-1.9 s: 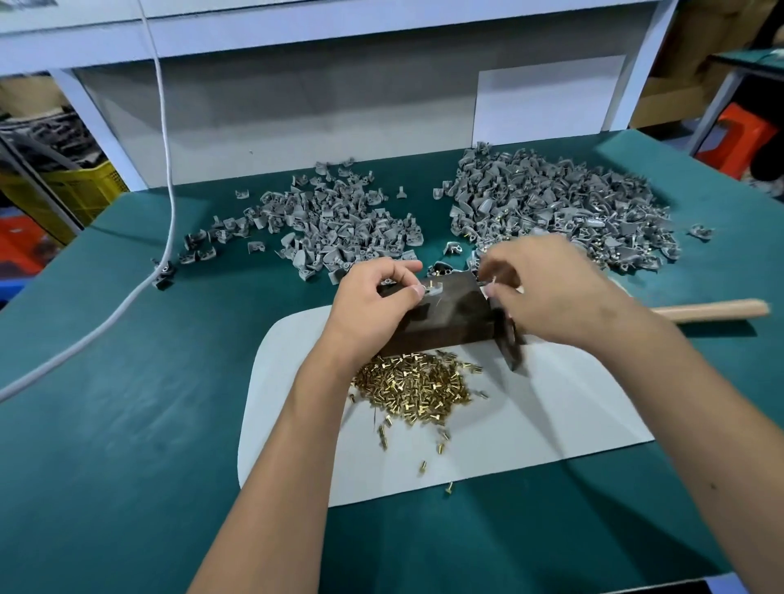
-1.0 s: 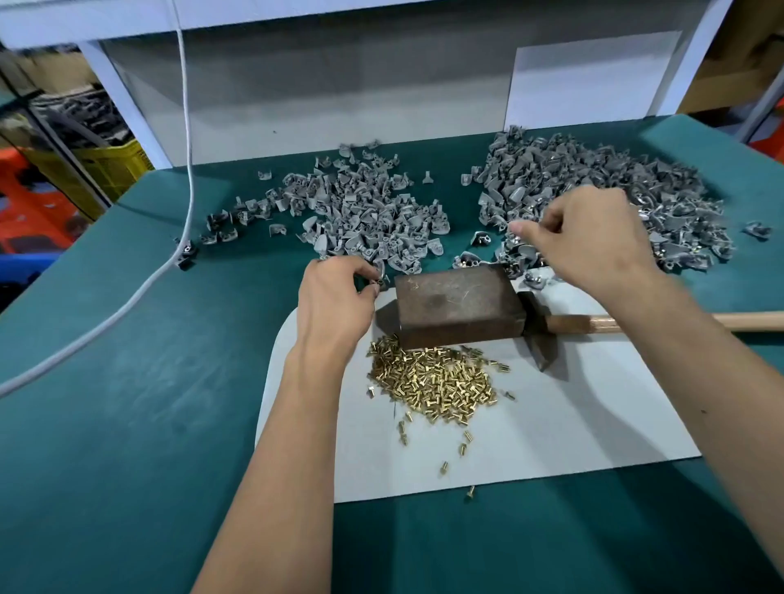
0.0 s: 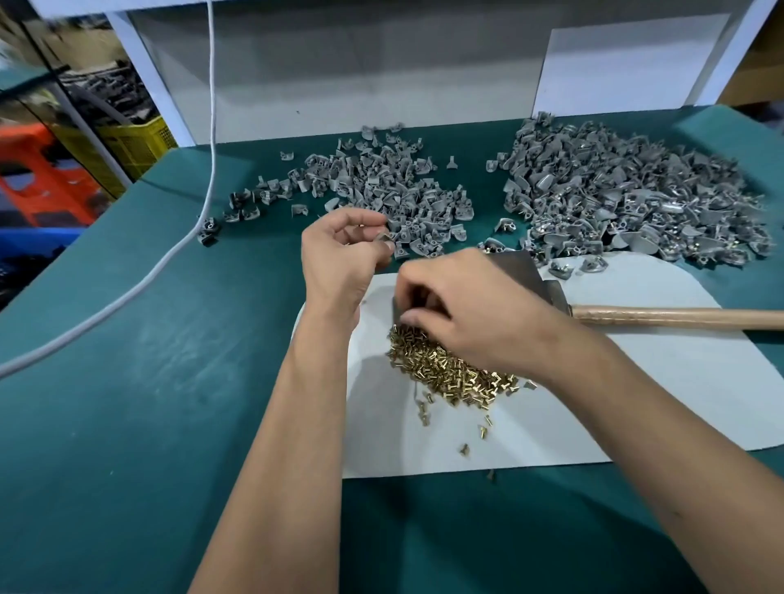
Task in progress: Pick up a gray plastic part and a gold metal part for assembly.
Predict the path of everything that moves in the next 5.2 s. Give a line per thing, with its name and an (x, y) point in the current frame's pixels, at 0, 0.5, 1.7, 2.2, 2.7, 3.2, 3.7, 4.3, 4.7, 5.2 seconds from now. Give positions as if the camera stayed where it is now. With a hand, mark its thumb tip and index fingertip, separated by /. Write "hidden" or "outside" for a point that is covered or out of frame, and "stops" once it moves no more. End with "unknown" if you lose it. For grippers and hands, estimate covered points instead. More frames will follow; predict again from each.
hammer with wooden handle: (649, 317) (649, 317) (649, 317) (649, 317) (649, 317) (649, 317) (649, 317) (649, 317) (649, 317) (573, 315)
small gray plastic part: (386, 238) (466, 237) (498, 255) (490, 247) (487, 240) (483, 242) (483, 246) (486, 248) (488, 257) (489, 277)
small gold metal part: (402, 318) (480, 248) (503, 248) (495, 248) (493, 242) (489, 246) (489, 250) (491, 251) (492, 255) (485, 273)
left hand: (387, 256)/(383, 229) (462, 247)/(470, 222) (483, 262)/(495, 241) (492, 267)/(487, 240) (490, 260)/(485, 227) (488, 266)/(484, 228) (488, 272)/(479, 237) (489, 278)/(479, 247) (487, 270)/(480, 256) (482, 283)/(474, 271)
right hand: (402, 313)/(404, 315) (491, 254)/(481, 238) (516, 256)/(518, 246) (508, 249)/(509, 234) (504, 240)/(500, 238) (505, 242)/(501, 242) (504, 246)/(502, 246) (505, 251)/(501, 250) (508, 257)/(502, 254) (574, 320)/(577, 307)

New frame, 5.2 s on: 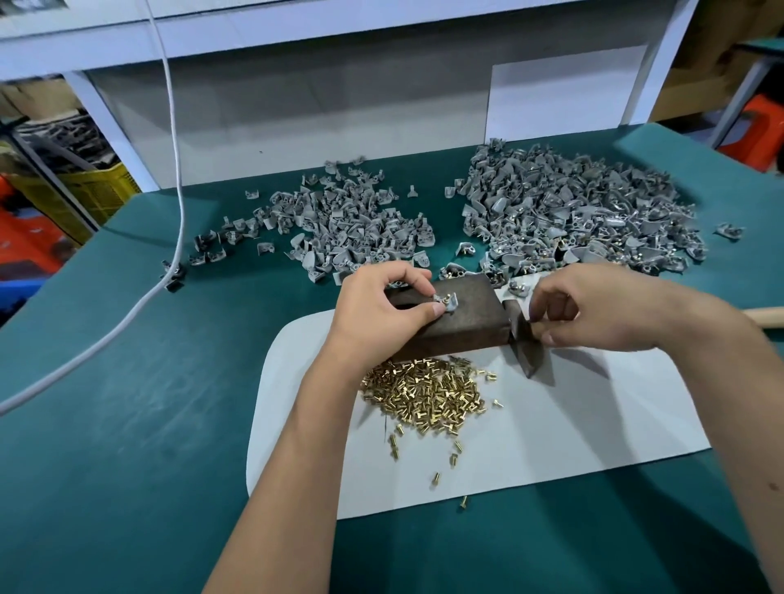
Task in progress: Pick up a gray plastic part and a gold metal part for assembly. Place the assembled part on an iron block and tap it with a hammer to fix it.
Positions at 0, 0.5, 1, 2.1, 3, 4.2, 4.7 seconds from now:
hammer with wooden handle: (524, 336) (519, 268) (487, 212) (519, 287) (629, 313) (629, 313) (529, 328)
small gray plastic part: (448, 303) (448, 302) (450, 299) (449, 294) (445, 278) (446, 283) (446, 296)
small gold metal part: (445, 299) (446, 299) (448, 296) (447, 293) (449, 279) (450, 284) (443, 292)
left hand: (443, 309)/(433, 299) (439, 308)/(437, 304) (438, 309)/(438, 309) (437, 300)/(442, 301) (453, 297)/(442, 270) (461, 304)/(447, 274) (432, 294)/(444, 282)
right hand: (533, 337)/(535, 324) (531, 278)/(530, 282) (486, 229)/(503, 254) (529, 304)/(536, 300) (459, 272)/(452, 271) (461, 277)/(455, 278) (547, 338)/(540, 323)

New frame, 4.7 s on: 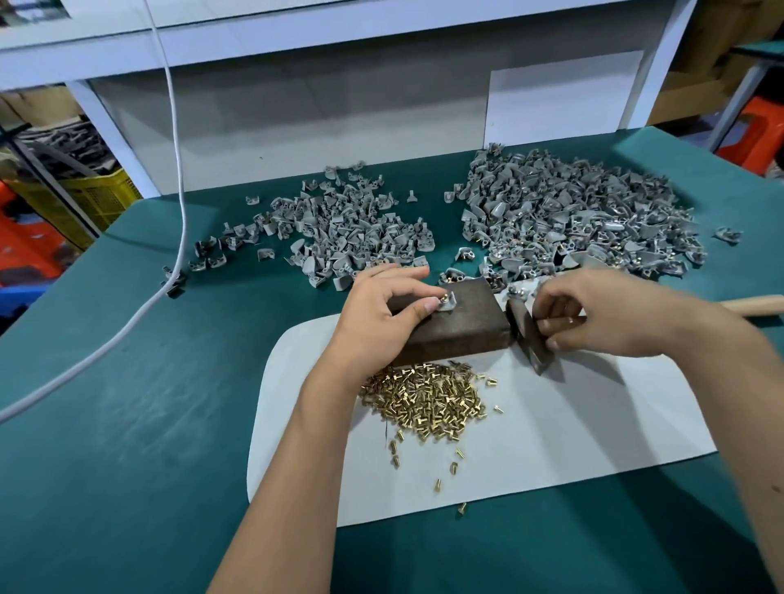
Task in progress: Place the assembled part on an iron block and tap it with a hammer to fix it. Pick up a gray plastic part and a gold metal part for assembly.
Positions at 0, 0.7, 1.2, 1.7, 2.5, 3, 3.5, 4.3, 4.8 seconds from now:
hammer with wooden handle: (529, 333) (475, 264) (465, 235) (454, 262) (463, 218) (458, 263) (527, 331) (632, 325) (632, 325)
small gray plastic part: (446, 301) (446, 303) (446, 303) (446, 306) (447, 302) (446, 305) (443, 292) (449, 281) (456, 273)
left hand: (432, 300)/(444, 288) (435, 309)/(438, 306) (433, 309)/(435, 305) (434, 309)/(434, 306) (433, 309)/(433, 303) (435, 310)/(436, 305) (432, 297)/(437, 299) (448, 282)/(442, 281) (448, 269)/(438, 245)
right hand: (548, 343)/(541, 327) (482, 276)/(477, 283) (475, 239)/(483, 247) (461, 271)/(473, 276) (464, 239)/(474, 243) (467, 268)/(476, 276) (542, 338)/(551, 329) (456, 293)/(454, 276) (458, 276)/(468, 270)

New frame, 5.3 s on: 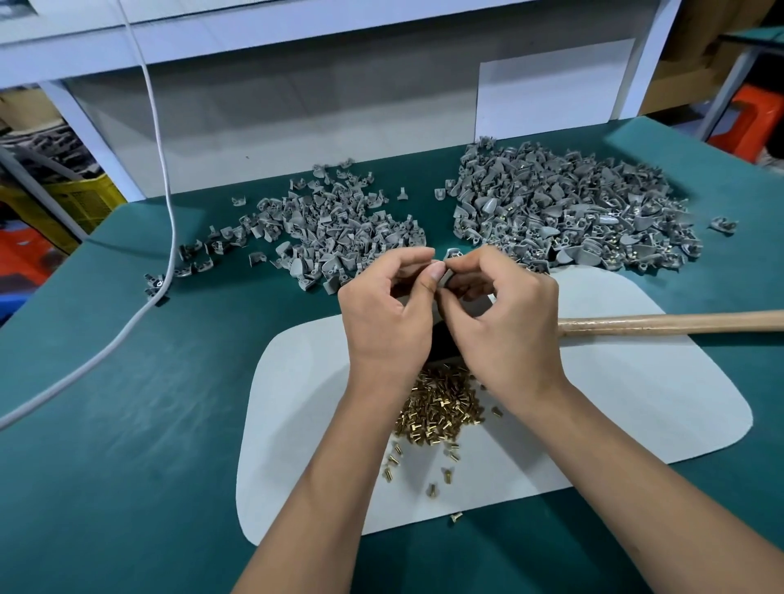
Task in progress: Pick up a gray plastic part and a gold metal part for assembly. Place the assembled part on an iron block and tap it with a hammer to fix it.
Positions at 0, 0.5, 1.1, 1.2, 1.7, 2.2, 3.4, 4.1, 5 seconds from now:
hammer with wooden handle: (631, 325) (631, 325) (631, 325) (631, 325) (513, 331) (499, 238) (519, 321) (611, 333) (611, 333)
small gray plastic part: (445, 276) (451, 267) (447, 266) (446, 266) (435, 304) (435, 305) (445, 306) (456, 276) hidden
small gold metal part: hidden (454, 269) (449, 264) (449, 264) (433, 301) (433, 302) (443, 303) hidden hidden
left hand: (434, 268)/(433, 255) (434, 275)/(437, 258) (434, 276)/(436, 262) (433, 280)/(438, 264) (421, 305)/(424, 304) (425, 309)/(421, 307) (432, 303)/(437, 305) (397, 265)/(404, 279) (360, 317)/(366, 307)
right hand: (447, 281)/(452, 268) (455, 278)/(447, 248) (446, 279)/(446, 254) (446, 279)/(446, 255) (529, 330)/(526, 310) (519, 243)/(536, 278) (538, 330)/(533, 320) (457, 280)/(455, 273) (359, 432)/(352, 423)

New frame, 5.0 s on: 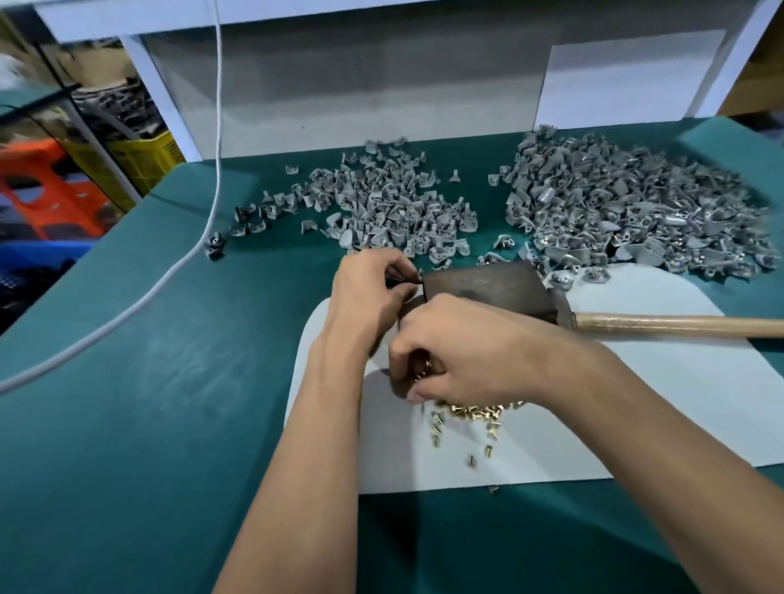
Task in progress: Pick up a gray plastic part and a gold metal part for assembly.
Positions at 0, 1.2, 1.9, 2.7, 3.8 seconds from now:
small gray plastic part: (414, 278) (406, 274) (471, 254) (495, 272) (495, 267)
small gold metal part: hidden (468, 426) (495, 259) (503, 276) (500, 268)
left hand: (407, 292)/(414, 282) (405, 281)/(410, 262) (482, 270)/(471, 239) (500, 294)/(500, 253) (501, 286)/(494, 258)
right hand: (404, 397)/(399, 388) (468, 423)/(468, 427) (508, 267)/(505, 249) (511, 274)/(515, 264) (513, 265)/(511, 263)

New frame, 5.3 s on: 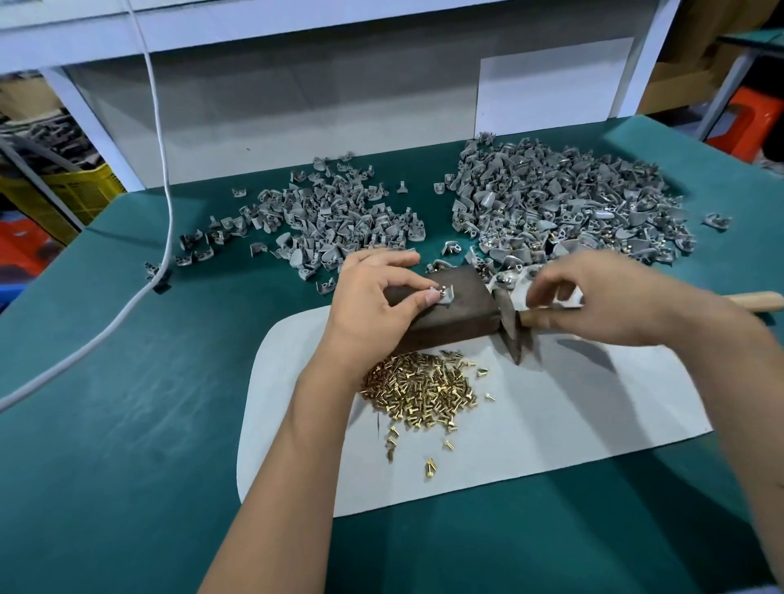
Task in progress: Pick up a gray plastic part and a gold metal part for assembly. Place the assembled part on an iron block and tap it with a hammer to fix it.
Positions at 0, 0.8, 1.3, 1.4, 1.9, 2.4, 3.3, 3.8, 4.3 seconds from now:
hammer with wooden handle: (510, 323) (470, 217) (458, 253) (462, 246) (454, 251) (471, 188) (512, 286) (698, 337) (698, 337)
small gray plastic part: (445, 294) (444, 293) (444, 297) (443, 293) (442, 296) (442, 293) (442, 292) (442, 291) (485, 204)
left hand: (433, 291)/(434, 280) (425, 299)/(427, 295) (426, 301)/(429, 296) (426, 300)/(430, 294) (427, 300)/(430, 295) (429, 299)/(430, 294) (428, 294)/(435, 294) (427, 292)/(436, 293) (333, 287)/(343, 264)
right hand: (532, 322)/(529, 311) (484, 222)/(489, 251) (464, 261)/(485, 282) (474, 242)/(494, 264) (458, 257)/(478, 279) (474, 203)/(491, 227) (518, 297)/(533, 299) (439, 296)/(435, 277) (479, 219)/(487, 204)

